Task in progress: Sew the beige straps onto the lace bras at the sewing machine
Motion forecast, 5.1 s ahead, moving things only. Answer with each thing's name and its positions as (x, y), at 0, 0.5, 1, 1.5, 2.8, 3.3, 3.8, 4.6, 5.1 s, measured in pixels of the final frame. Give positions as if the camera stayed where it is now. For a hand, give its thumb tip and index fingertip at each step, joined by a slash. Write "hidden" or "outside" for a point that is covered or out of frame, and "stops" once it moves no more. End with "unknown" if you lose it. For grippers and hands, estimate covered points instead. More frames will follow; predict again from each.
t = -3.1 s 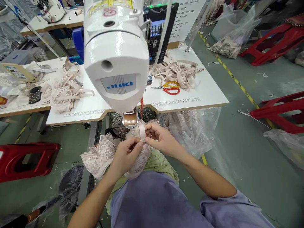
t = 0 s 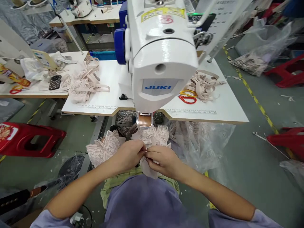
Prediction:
beige lace bra: (149, 165) (148, 161) (155, 157) (155, 157) (153, 141) (152, 140) (154, 141) (159, 130) (156, 130)
beige bra strap: (146, 151) (146, 151) (152, 142) (155, 146) (145, 122) hidden hidden hidden hidden
left hand: (143, 150)/(144, 154) (145, 146)/(147, 147) (149, 148)/(151, 148) (152, 148)/(152, 148) (141, 127)/(141, 125) (135, 126)/(142, 122) (138, 129)/(145, 121) (140, 125)/(144, 121) (137, 125)/(142, 118)
right hand: (149, 158)/(149, 164) (149, 151)/(144, 153) (157, 140)/(156, 145) (156, 148)/(152, 150) (150, 123)/(150, 126) (148, 122)/(147, 116) (152, 125)/(152, 115) (152, 114)/(147, 114) (152, 115)/(150, 117)

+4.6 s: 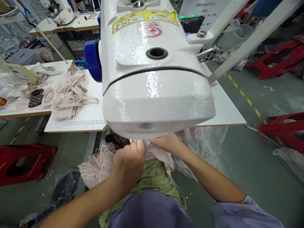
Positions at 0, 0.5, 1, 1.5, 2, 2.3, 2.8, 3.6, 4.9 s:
beige lace bra: (157, 154) (153, 153) (150, 153) (156, 197) (128, 178) (139, 178) (143, 184) (154, 168) (144, 185)
beige bra strap: hidden hidden hidden hidden (135, 154) (134, 161) (132, 159) (133, 151) (136, 165)
red and yellow scissors: (183, 109) (183, 109) (183, 109) (183, 109) (183, 109) (183, 109) (183, 109) (194, 106) (153, 187)
left hand: (134, 149)/(138, 143) (130, 149)/(136, 139) (130, 149)/(128, 139) (134, 167)/(138, 171) (114, 160)/(114, 160) (128, 161)/(132, 164) (131, 163)/(134, 171) (132, 157)/(134, 158) (136, 163)/(138, 170)
right hand: (147, 133)/(141, 133) (147, 134)/(145, 137) (147, 136)/(146, 124) (151, 187)/(154, 192) (130, 157)/(131, 154) (132, 169)/(130, 168) (136, 165)/(132, 162) (188, 108)/(187, 102) (156, 184)/(152, 171)

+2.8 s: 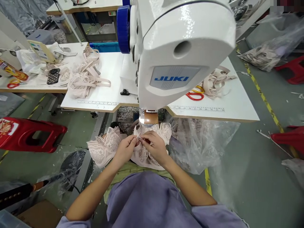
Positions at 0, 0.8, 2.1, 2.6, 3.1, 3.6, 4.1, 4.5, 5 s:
beige lace bra: (146, 155) (157, 146) (148, 153) (151, 151) (150, 149) (161, 143) (161, 127) (161, 126) (159, 125)
beige bra strap: (138, 134) (139, 129) (142, 138) (142, 141) hidden hidden hidden hidden hidden
red and yellow scissors: (194, 94) (203, 91) (157, 152) (169, 146) (194, 93) stops
left hand: (138, 137)/(139, 144) (139, 133)/(139, 136) (142, 135)/(143, 142) (137, 133)/(140, 138) (136, 132)/(137, 136) (153, 127)/(152, 139) (148, 122)/(148, 117) (148, 121)/(148, 116) (146, 120)/(146, 116)
right hand: (141, 139)/(138, 138) (199, 95)/(199, 90) (158, 157)/(155, 146) (170, 150)/(166, 143) (175, 117)/(174, 115) (162, 117)/(162, 119) (154, 103)/(158, 104) (155, 101)/(163, 103) (154, 101)/(152, 101)

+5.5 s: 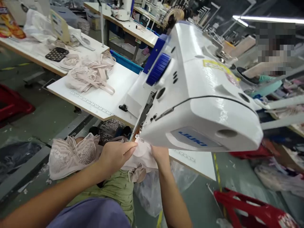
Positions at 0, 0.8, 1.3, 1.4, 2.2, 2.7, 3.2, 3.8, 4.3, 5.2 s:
beige lace bra: (142, 158) (142, 161) (139, 171) (137, 170) (123, 203) (121, 153) (138, 185) (135, 193) (119, 210) (128, 199)
beige bra strap: hidden hidden hidden hidden hidden hidden hidden hidden (165, 172) (149, 164)
left hand: (134, 147)/(136, 145) (135, 148)/(138, 147) (133, 161)/(136, 162) (136, 174)/(138, 159) (130, 218)/(111, 227) (107, 138)/(100, 142) (144, 181)/(138, 176) (138, 168)/(132, 173) (139, 189)/(126, 194) (134, 174)/(126, 183)
right hand: (147, 140)/(143, 137) (153, 138)/(151, 134) (152, 161)/(144, 158) (149, 175)/(145, 173) (142, 183)/(141, 175) (148, 164)/(149, 159) (146, 170)/(146, 178) (189, 135)/(182, 135) (183, 166)/(189, 163) (144, 179)/(134, 180)

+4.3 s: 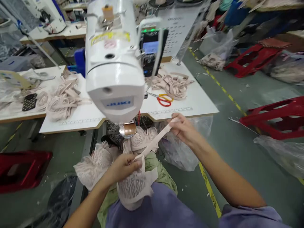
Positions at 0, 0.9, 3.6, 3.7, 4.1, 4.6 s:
beige lace bra: (134, 186) (137, 174) (136, 149) (137, 149) (137, 143) (139, 143)
beige bra strap: (157, 139) (142, 141) (137, 130) (135, 130) (130, 130) hidden
left hand: (142, 163)/(136, 172) (136, 155)/(134, 165) (128, 133)/(132, 130) (127, 135)/(131, 131) (123, 138)/(127, 134) (126, 140)/(129, 134)
right hand: (169, 124)/(173, 120) (139, 154)/(135, 159) unknown

